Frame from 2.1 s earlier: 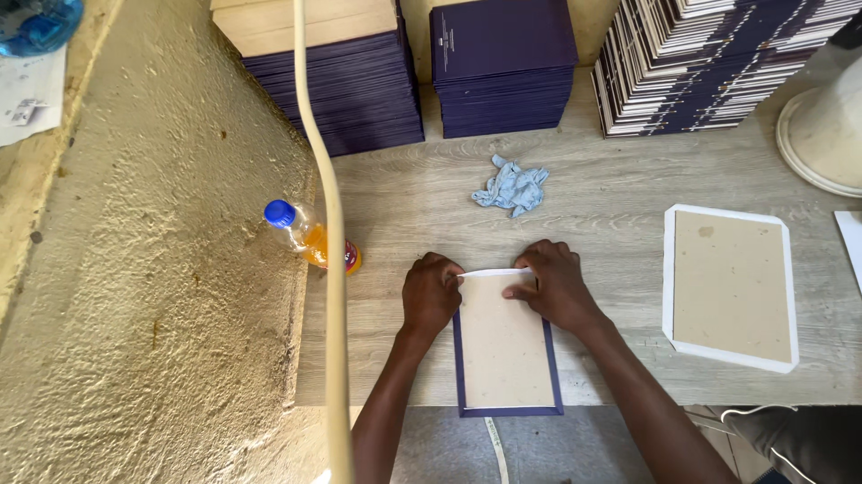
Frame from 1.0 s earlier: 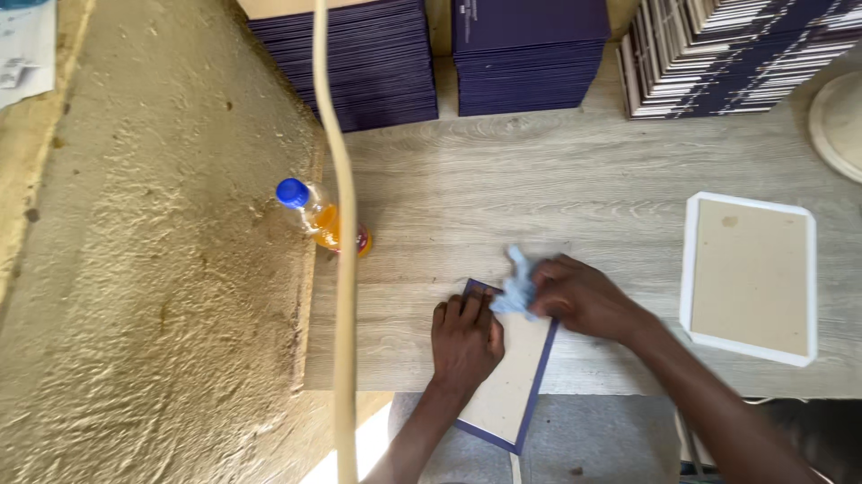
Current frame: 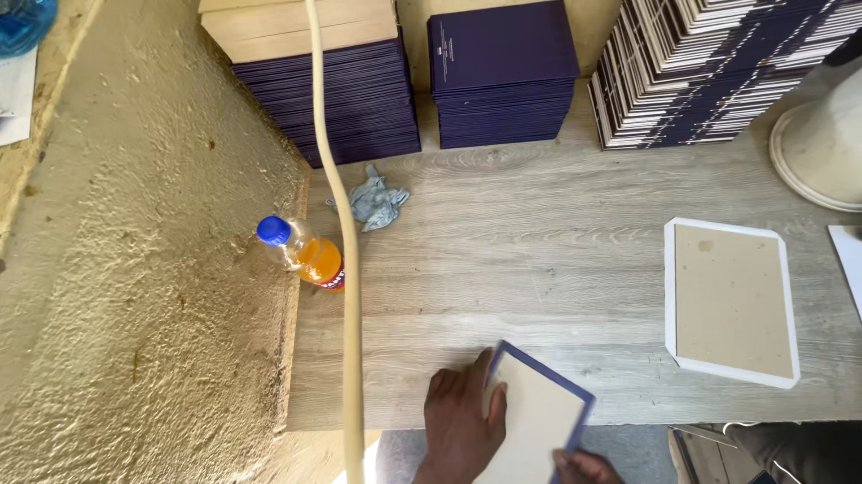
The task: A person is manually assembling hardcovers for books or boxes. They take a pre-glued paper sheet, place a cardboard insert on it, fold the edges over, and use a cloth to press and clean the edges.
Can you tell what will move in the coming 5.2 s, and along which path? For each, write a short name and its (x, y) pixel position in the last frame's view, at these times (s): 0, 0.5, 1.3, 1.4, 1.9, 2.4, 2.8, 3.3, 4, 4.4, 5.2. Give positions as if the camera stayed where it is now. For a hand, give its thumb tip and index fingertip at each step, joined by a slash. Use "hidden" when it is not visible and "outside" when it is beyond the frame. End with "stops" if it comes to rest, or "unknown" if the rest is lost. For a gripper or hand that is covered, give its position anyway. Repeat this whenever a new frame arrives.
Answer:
cardboard cover with navy paper: (531, 419) (522, 45) (515, 47) stops
cardboard cover with navy paper: (731, 301) (731, 301) (729, 302) (730, 299) (700, 351) (521, 448) (515, 358) (511, 351) stops
left hand: (496, 381)/(481, 344) (483, 391)/(489, 385) (718, 418)/(719, 359) (726, 419)/(715, 353) (475, 335)/(492, 332) (462, 434)/(440, 422) (457, 323)/(451, 312) (473, 313)/(470, 293) (488, 332)/(484, 295) (493, 330)/(498, 289) (491, 325)/(496, 300)
right hand: (557, 452)/(548, 460) (567, 147)/(549, 145) (789, 358)/(786, 366) (792, 361)/(795, 358) (842, 397)/(838, 394) (595, 412)/(594, 405) (567, 308)/(564, 303) (480, 313)/(485, 289) (495, 329)/(487, 312) (506, 332)/(501, 309) (395, 239)/(368, 235)

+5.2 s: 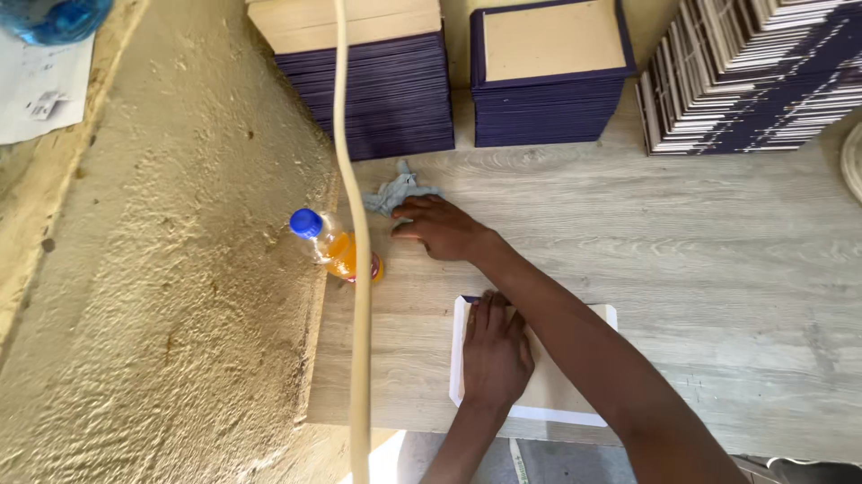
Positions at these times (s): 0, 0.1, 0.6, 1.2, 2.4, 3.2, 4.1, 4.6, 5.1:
crumpled light blue cloth: (400, 191) (425, 218) (540, 274) (559, 287) (557, 277) (619, 241) (619, 241) (619, 241) (535, 292)
cardboard cover with navy paper: (537, 362) (537, 358) (540, 356) (539, 361) (537, 362) (539, 394) (533, 354) stops
left hand: (515, 333)/(521, 307) (516, 329)/(524, 303) (518, 329)/(524, 305) (514, 327)/(518, 303) outside (493, 359)/(489, 347) (504, 327)/(506, 302) (505, 331)/(507, 293) (498, 331)/(512, 299)
right hand: (420, 240)/(393, 235) (440, 254)/(426, 245) (550, 310)/(548, 316) (562, 321)/(565, 327) (554, 322)/(547, 300) (618, 374)/(601, 363) (521, 326)/(517, 316) (539, 339)/(555, 316) (542, 316)/(537, 306)

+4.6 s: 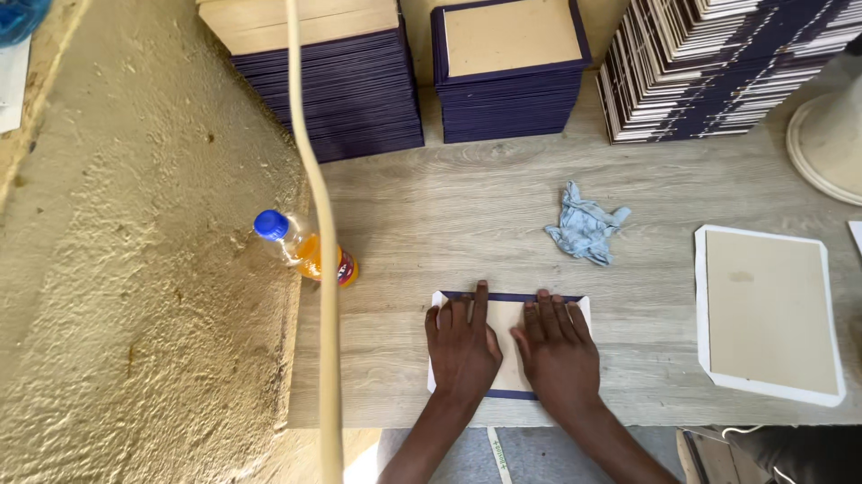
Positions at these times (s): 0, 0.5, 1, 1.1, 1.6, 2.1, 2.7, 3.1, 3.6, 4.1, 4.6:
crumpled light blue cloth: (586, 227) (507, 282) (509, 305) (540, 277) (440, 248) (533, 225) stops
cardboard cover with navy paper: (510, 346) (514, 347) (513, 346) (511, 344) (510, 343) (501, 408) (507, 389) (508, 395) (511, 390) (518, 379) (524, 382)
left hand: (481, 322)/(481, 284) (474, 323)/(486, 290) (478, 321)/(486, 290) (478, 324)/(486, 290) (501, 362)/(497, 355) (518, 467)/(505, 443) (446, 346)/(449, 369) (446, 341)/(445, 332) (451, 340)/(450, 329) (448, 334)/(451, 313) (459, 341)/(465, 350)
right hand: (514, 327)/(529, 304) (516, 305)/(511, 295) (525, 330)/(523, 320) (545, 315)/(540, 302) (451, 287)/(451, 261) (531, 350)/(522, 338) (550, 335)/(551, 308) (540, 321)/(544, 309) (554, 321)/(550, 315) (574, 312)/(568, 308) (584, 320)/(575, 315)

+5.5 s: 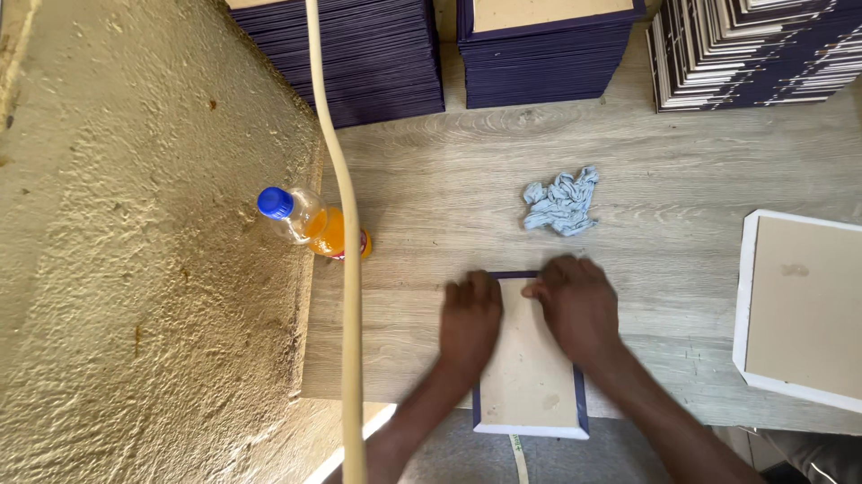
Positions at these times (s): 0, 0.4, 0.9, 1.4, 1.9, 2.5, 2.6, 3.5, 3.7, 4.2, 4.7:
crumpled light blue cloth: (562, 203) (556, 198) (530, 286) (521, 280) (514, 204) stops
cardboard cover with navy paper: (528, 354) (473, 386) (473, 384) (473, 389) (465, 399) (525, 365) (523, 365) (527, 374) (525, 376) (542, 374) (554, 374)
left hand: (480, 289)/(486, 280) (502, 322)/(504, 301) (492, 330)/(498, 311) (498, 349)/(497, 354) (535, 446)/(527, 447) (465, 323)/(482, 309) (471, 313)/(490, 318) (467, 322)/(469, 311) (470, 323)/(471, 313) (480, 319)/(476, 305) (489, 321)/(508, 314)
right hand: (524, 291)/(542, 282) (539, 252)/(538, 237) (541, 332)/(540, 345) (530, 322)/(528, 329) (454, 339)/(470, 327) (590, 322)/(574, 300) (593, 322)/(587, 293) (594, 313)/(580, 297) (588, 316)/(577, 305) (601, 312)/(599, 308) (621, 313)/(616, 309)

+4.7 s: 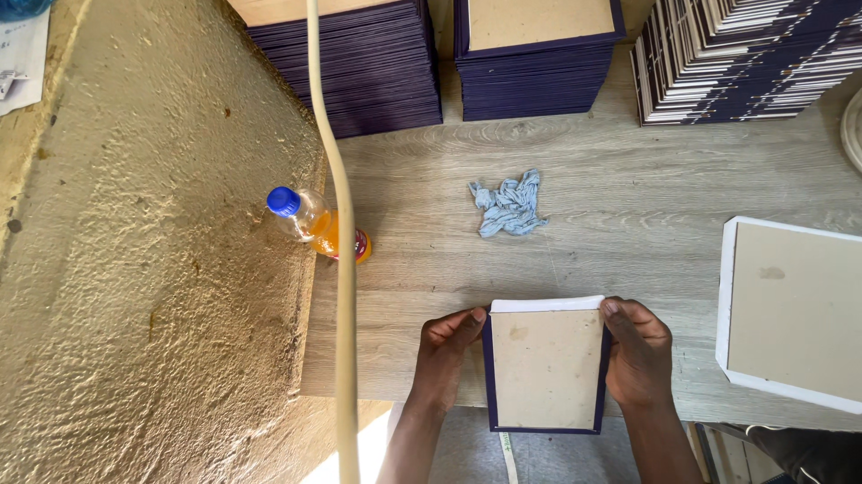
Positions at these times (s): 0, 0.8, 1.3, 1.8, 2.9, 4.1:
crumpled light blue cloth: (508, 206) (508, 206) (508, 206) (540, 286) (574, 253) (574, 253)
cardboard cover with navy paper: (545, 366) (517, 366) (508, 397) (508, 392) (508, 395) outside
left hand: (483, 312)/(501, 307) (474, 299)/(477, 297) (494, 347)/(501, 314) (491, 343)/(499, 316) (479, 351)/(472, 323) (434, 334)/(432, 325)
right hand: (609, 309)/(605, 306) (519, 312)/(532, 289) (512, 275)/(498, 247) (536, 333)/(546, 338) (607, 410)/(608, 384) (540, 51)/(507, 22)

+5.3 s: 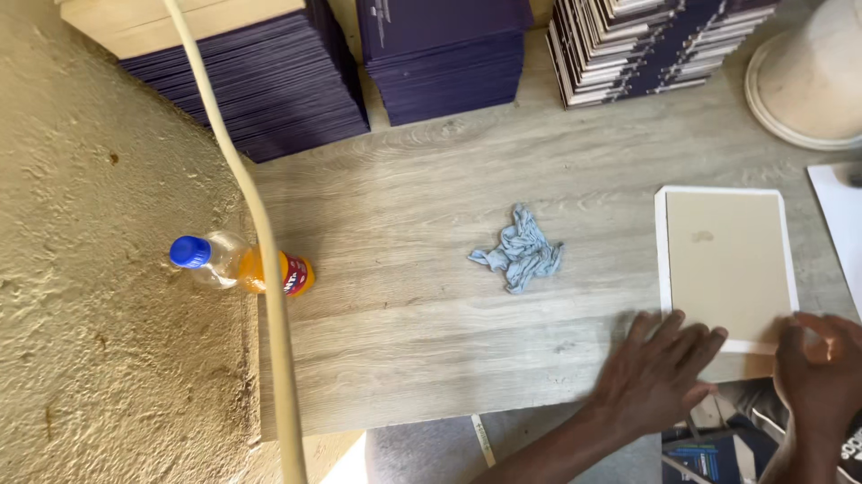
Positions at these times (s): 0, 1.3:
cardboard cover with navy paper: (727, 268) (475, 347)
left hand: (712, 395)/(721, 335) (418, 309)/(405, 301)
right hand: (791, 323)/(794, 323) (517, 288)/(519, 277)

